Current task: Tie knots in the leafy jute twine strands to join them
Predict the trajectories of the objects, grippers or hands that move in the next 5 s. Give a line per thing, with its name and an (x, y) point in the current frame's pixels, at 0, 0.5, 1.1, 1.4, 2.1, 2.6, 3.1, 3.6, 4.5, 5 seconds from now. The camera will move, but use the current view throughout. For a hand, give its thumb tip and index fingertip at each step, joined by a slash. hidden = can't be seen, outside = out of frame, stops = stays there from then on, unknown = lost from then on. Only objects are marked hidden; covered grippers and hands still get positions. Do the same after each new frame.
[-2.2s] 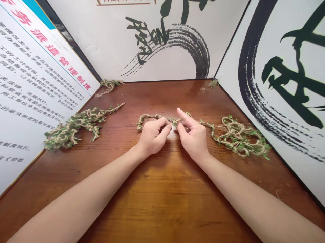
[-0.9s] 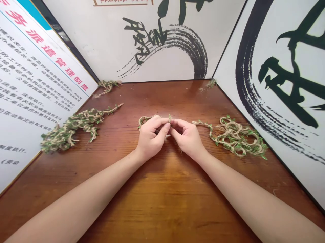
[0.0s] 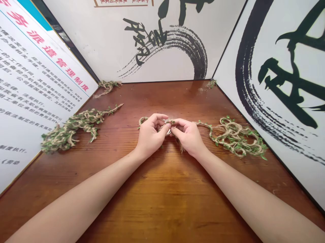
knotted leafy jute twine strand: (168, 122) (165, 120) (163, 119) (162, 119) (158, 117) (154, 117) (168, 125) (168, 129) (171, 130) (171, 128)
left hand: (171, 125)/(169, 120) (172, 125)/(171, 128) (167, 124)/(166, 129) (170, 127)/(169, 130) (170, 127)/(170, 130) (175, 127)/(170, 129) (170, 126)/(167, 126) (169, 125)/(168, 124) (173, 127)/(170, 126) (172, 128)/(168, 127)
right hand: (168, 128)/(167, 127) (171, 128)/(176, 117) (165, 129)/(167, 127) (165, 129)/(168, 127) (169, 128)/(172, 122) (166, 128)/(174, 126) (166, 128)/(171, 122) (171, 127)/(171, 119) (173, 123)/(176, 126) (173, 124)/(175, 126)

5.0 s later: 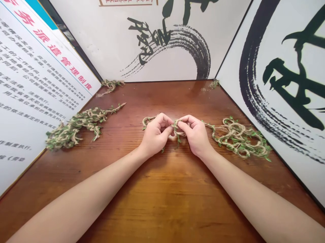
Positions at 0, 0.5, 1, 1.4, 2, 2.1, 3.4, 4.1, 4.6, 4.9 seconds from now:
knotted leafy jute twine strand: (175, 128) (177, 127) (175, 127) (173, 126) (174, 124) (174, 124) (161, 120) (168, 124) (163, 122) (152, 122)
left hand: (176, 127)/(171, 126) (177, 130)/(173, 129) (176, 129)/(172, 129) (175, 126)/(171, 124) (173, 131)/(173, 121) (172, 130)/(173, 121) (171, 132)/(174, 131) (164, 127)/(169, 129) (161, 125)/(162, 109) (168, 131)/(181, 115)
right hand: (176, 123)/(179, 125) (179, 120)/(183, 130) (197, 107)/(185, 124) (174, 124)/(174, 124) (178, 119)/(179, 118) (178, 119)/(180, 118) (183, 117)/(186, 115) (185, 115)/(186, 115) (176, 121)/(179, 120) (171, 127)/(174, 125)

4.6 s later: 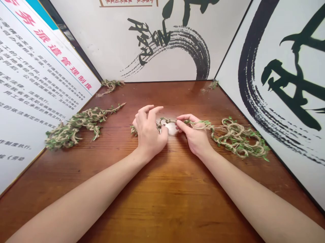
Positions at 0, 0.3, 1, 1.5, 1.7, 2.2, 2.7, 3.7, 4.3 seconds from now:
knotted leafy jute twine strand: (162, 122) (152, 122) (147, 120) (142, 121) stops
left hand: (161, 125)/(161, 109) (168, 131)/(180, 115) (168, 123)/(171, 126) (166, 126)/(167, 129) (169, 126)/(171, 128) (169, 127)/(170, 125) (170, 125)/(169, 130) (167, 119)/(169, 128) (176, 127)/(169, 127)
right hand: (176, 121)/(178, 120) (170, 127)/(174, 125) (186, 118)/(191, 111) (173, 132)/(164, 121) (176, 128)/(168, 123) (177, 124)/(172, 125) (179, 121)/(177, 118) (173, 122)/(174, 125) (175, 129)/(170, 128)

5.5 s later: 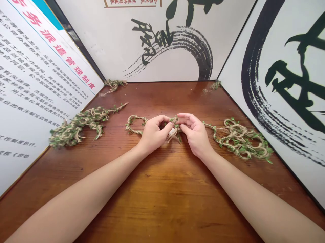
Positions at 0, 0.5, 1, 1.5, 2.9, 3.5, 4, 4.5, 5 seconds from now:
right hand: (178, 125)/(178, 117) (171, 129)/(171, 127) (171, 126)/(176, 125) (172, 127)/(179, 121) (175, 127)/(176, 121) (178, 129)/(175, 123) (179, 125)/(174, 119) (177, 127)/(174, 119) (175, 129)/(172, 128)

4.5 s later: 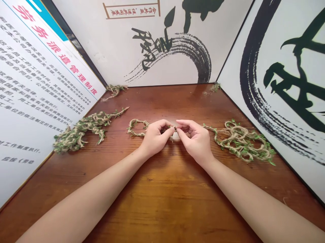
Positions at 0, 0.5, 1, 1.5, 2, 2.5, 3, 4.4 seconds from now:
left hand: (175, 129)/(174, 132) (174, 130)/(175, 133) (176, 130)/(176, 131) (176, 130)/(176, 132) (174, 131)/(174, 135) (174, 130)/(173, 134) (176, 127)/(174, 132) (169, 132)/(176, 127)
right hand: (178, 130)/(175, 123) (176, 132)/(173, 132) (176, 130)/(177, 129) (177, 129)/(177, 121) (179, 129)/(177, 124) (176, 128)/(177, 130) (181, 123)/(183, 125) (185, 121)/(184, 120)

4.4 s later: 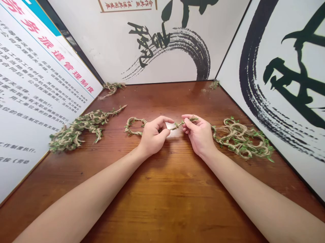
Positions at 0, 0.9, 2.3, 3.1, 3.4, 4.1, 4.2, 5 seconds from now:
knotted leafy jute twine strand: (144, 122) (141, 121) (142, 122) (103, 125) (103, 130) hidden hidden hidden
leafy jute twine strand: (221, 140) (221, 140) (221, 140) (221, 140) (221, 140) (223, 134) (223, 130) (183, 117)
left hand: (167, 131)/(174, 125) (169, 129)/(171, 116) (169, 122)/(169, 125) (112, 99)/(103, 108) (128, 102)/(113, 106) (203, 121)/(200, 122) (196, 115)/(192, 117) (155, 166)/(146, 171)
right hand: (183, 119)/(182, 117) (176, 122)/(179, 122) (186, 118)/(186, 118) (173, 135)/(170, 135) (172, 137)/(169, 138) (169, 141)/(170, 144) (170, 139)/(169, 142) (184, 116)/(182, 107)

